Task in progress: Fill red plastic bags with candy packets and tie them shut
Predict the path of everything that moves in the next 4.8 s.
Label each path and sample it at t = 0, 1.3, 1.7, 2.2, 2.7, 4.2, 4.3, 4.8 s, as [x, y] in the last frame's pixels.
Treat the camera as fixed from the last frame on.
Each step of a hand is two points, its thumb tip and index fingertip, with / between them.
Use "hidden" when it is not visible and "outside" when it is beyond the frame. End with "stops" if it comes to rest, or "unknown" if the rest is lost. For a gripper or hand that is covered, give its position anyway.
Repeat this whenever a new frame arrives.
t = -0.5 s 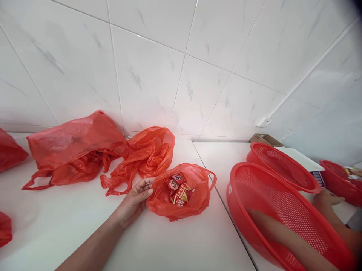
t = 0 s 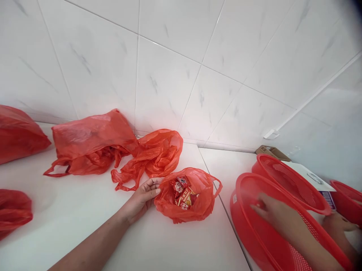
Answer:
red plastic bag: [186, 196] [190, 195] [196, 184] [192, 212] [199, 195] [183, 208] [183, 210] [182, 219]
left hand: [160, 189]/[162, 181] [175, 189]/[176, 181] [163, 171]/[158, 171] [148, 175]/[143, 166] [156, 147]/[150, 141] [166, 184]/[169, 185] [167, 186]/[170, 183] [167, 190]/[171, 187]

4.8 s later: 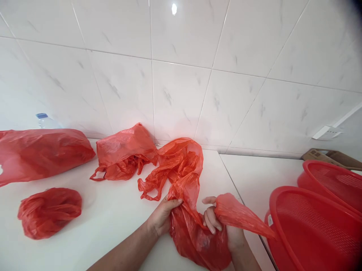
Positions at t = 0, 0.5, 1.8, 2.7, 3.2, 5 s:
red plastic bag: [199, 235] [196, 245] [198, 247] [201, 241] [203, 221] hidden
left hand: [184, 200]/[188, 197] [199, 214]/[197, 207] [188, 198]/[194, 196] [192, 206]/[202, 202] [179, 197]/[188, 198] unknown
right hand: [221, 200]/[209, 198] [185, 222]/[189, 222] [197, 215]/[193, 198] [208, 206]/[203, 198] [228, 197]/[229, 195] [193, 207]/[194, 214]

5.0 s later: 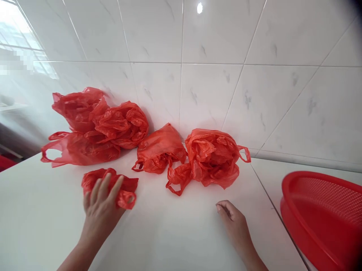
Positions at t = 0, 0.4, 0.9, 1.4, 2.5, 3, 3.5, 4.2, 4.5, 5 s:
red plastic bag: [180, 178] [180, 178] [203, 195] [225, 215] [256, 207] [241, 205] [231, 207] [240, 209] [238, 203] [233, 210]
right hand: [218, 206]/[218, 213] [217, 205]/[217, 207] [211, 191]/[221, 173] [249, 208]/[235, 196] [263, 211]/[257, 200] [245, 214]/[245, 214] [263, 214]/[263, 213] [260, 213]/[255, 210] [292, 215]/[280, 209] [247, 231]/[253, 197]

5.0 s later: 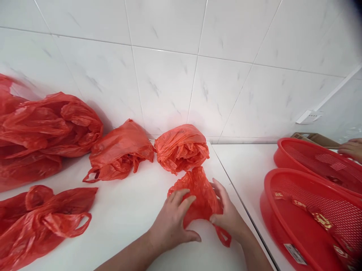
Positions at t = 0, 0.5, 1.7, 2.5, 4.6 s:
red plastic bag: [198, 197] [201, 196] [196, 184] [197, 203] [197, 207]
left hand: [194, 230]/[194, 198] [175, 188]/[173, 193] [191, 206]/[199, 204] [175, 210]/[187, 210] [173, 197]/[171, 180]
right hand: [210, 212]/[214, 180] [229, 193]/[225, 186] [198, 205]/[192, 198] [207, 199]/[205, 188] [306, 215]/[297, 207]

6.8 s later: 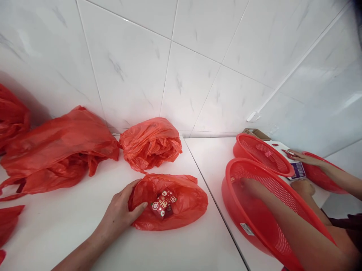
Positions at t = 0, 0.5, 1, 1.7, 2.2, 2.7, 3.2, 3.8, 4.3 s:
red candy packets: hidden hidden [239, 176] [175, 200] [182, 200] stops
left hand: [144, 199]/[143, 180] [145, 200]/[143, 180] [144, 201]/[142, 181] [145, 201]/[143, 181] [145, 201]/[142, 181] [145, 201]/[143, 181] [145, 201]/[143, 181] [141, 196]/[138, 178] [137, 199]/[134, 187]

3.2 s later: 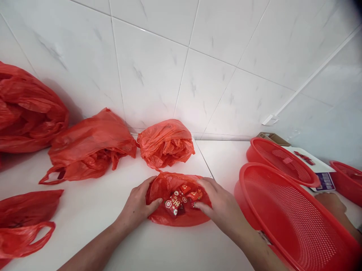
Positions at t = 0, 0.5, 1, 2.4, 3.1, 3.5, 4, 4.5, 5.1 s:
red plastic bag: [180, 199] [181, 199] [183, 202] [178, 203] [182, 192] [174, 208] [176, 204] [170, 210] [175, 222]
red candy packets: [175, 203] [175, 203] [175, 203] [163, 202] hidden hidden hidden hidden hidden
red candy packets: [193, 196] [193, 196] [193, 196] [187, 204] hidden hidden hidden hidden hidden
left hand: [160, 196]/[158, 177] [157, 191]/[154, 174] [155, 192]/[151, 181] [128, 219]/[130, 183] [163, 177]/[167, 178] [162, 199]/[173, 179] [157, 180]/[164, 182] [162, 185]/[165, 182] [176, 202]/[172, 182]
right hand: [203, 198]/[197, 185] [214, 197]/[215, 188] [216, 193]/[216, 199] unknown

